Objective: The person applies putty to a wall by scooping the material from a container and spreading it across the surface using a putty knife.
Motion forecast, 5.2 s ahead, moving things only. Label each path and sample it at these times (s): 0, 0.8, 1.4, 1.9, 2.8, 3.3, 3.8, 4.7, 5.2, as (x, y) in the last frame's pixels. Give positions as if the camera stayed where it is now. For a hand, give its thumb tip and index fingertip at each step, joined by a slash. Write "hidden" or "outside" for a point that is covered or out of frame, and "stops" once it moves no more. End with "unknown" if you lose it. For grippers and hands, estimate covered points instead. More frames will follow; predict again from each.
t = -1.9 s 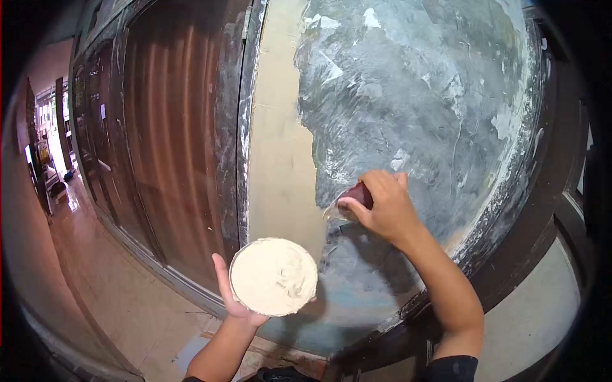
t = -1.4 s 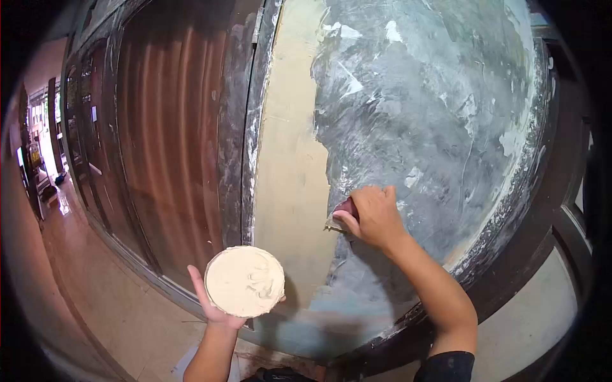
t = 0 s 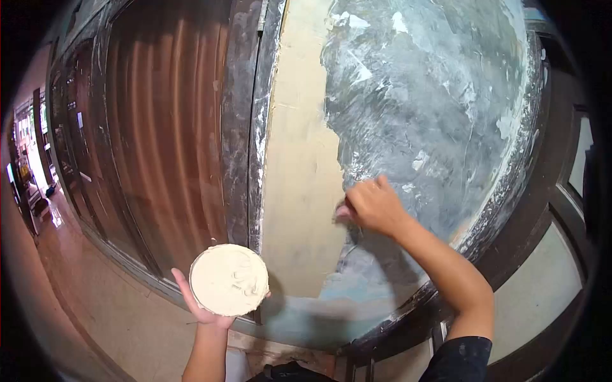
round container of cream putty: (229, 280) (219, 280) (219, 277) (214, 275) (210, 279) (209, 282) (207, 284) stops
red plastic putty scraper: (343, 213) (341, 220) (349, 188) (372, 133) (357, 139) (356, 130) (364, 103) (326, 164) (342, 125)
left hand: (172, 269)/(223, 245) (165, 269)/(213, 247) (167, 266)/(213, 243) (162, 266)/(209, 244) (158, 273)/(202, 250) (156, 274)/(200, 250) (154, 276)/(198, 254) (153, 278)/(192, 253) (152, 281)/(191, 257)
right hand: (340, 203)/(355, 191) (337, 215)/(352, 197) (343, 192)/(361, 178) (360, 143)/(381, 137) (353, 142)/(376, 134) (349, 133)/(372, 126) (359, 102)/(383, 103) (327, 166)/(344, 151) (339, 128)/(364, 120)

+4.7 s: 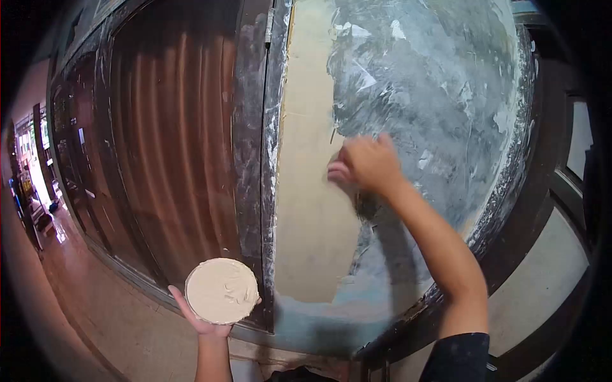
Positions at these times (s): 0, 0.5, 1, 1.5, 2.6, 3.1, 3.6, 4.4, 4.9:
round container of cream putty: (222, 291) (220, 294) (219, 294) (225, 294) (237, 296) (244, 299) (246, 299) (243, 293) (243, 293)
red plastic putty scraper: (338, 168) (351, 130) (346, 136) (366, 105) (389, 133) (368, 196) (361, 242) (397, 86) (389, 92)
left hand: (169, 288)/(208, 262) (168, 291)/(207, 266) (167, 292)/(207, 266) (172, 291)/(214, 267) (183, 296)/(222, 271) (190, 295)/(231, 270) (191, 295)/(236, 273) (189, 289)/(233, 265) (189, 288)/(233, 263)
right hand: (338, 170)/(354, 155) (348, 133)/(370, 124) (347, 134)/(368, 124) (359, 104)/(382, 102) (380, 139)/(397, 130) (368, 195)/(384, 179) (361, 225)/(369, 207) (386, 81)/(404, 81) (375, 88)/(394, 91)

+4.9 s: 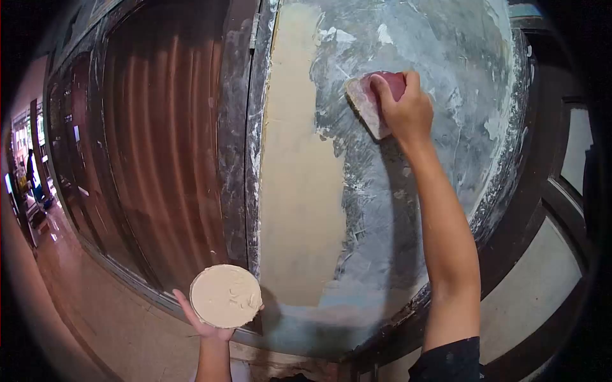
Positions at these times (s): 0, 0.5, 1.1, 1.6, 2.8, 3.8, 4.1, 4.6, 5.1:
round container of cream putty: (226, 296) (232, 295) (257, 287) (280, 271) (319, 280) (241, 317) (212, 316) (224, 330) (226, 331)
red plastic putty scraper: (373, 99) (383, 113) (388, 98) (358, 226) (387, 253) (358, 267) (340, 290) (336, 286) (341, 279)
left hand: (174, 290)/(216, 267) (178, 290)/(221, 266) (196, 278)/(248, 252) (215, 253)/(278, 233) (256, 258)/(318, 243) (188, 322)/(219, 293) (165, 323)/(191, 296) (175, 333)/(206, 310) (179, 329)/(208, 308)
right hand: (357, 95)/(379, 97) (370, 110)/(388, 109) (399, 106)/(403, 97) (371, 254)/(367, 243) (402, 277)/(394, 265) (368, 264)/(366, 259) (349, 286)/(349, 284) (344, 286)/(345, 285) (348, 284)/(349, 281)

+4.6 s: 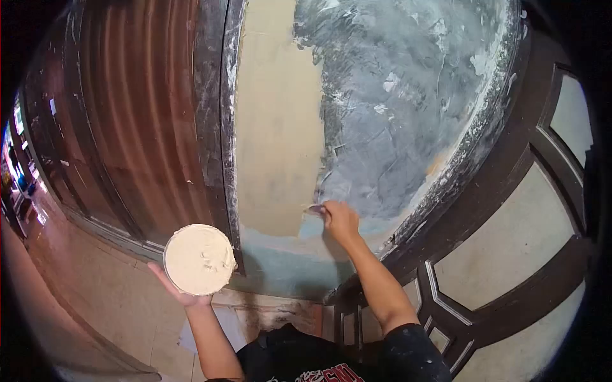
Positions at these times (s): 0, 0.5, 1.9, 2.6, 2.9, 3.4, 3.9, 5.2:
round container of cream putty: (199, 259) (202, 261) (227, 255) (258, 239) (258, 239) (265, 235) (272, 237) (241, 255)
red plastic putty scraper: (317, 210) (321, 202) (338, 183) (316, 230) (316, 230) (323, 234) (321, 237) (314, 231)
left hand: (150, 267)/(180, 237) (154, 263)/(183, 236) (174, 252)/(212, 227) (202, 224)/(255, 210) (203, 222)/(256, 208) (209, 216)/(264, 203) (215, 221)/(270, 207) (190, 246)/(234, 229)
right hand: (324, 211)/(325, 210) (329, 207)/(329, 204) (351, 190)/(346, 183) (331, 255)/(319, 249) (334, 255)/(319, 247) (341, 255)/(327, 250) (346, 250)/(329, 244) (323, 231)/(320, 228)

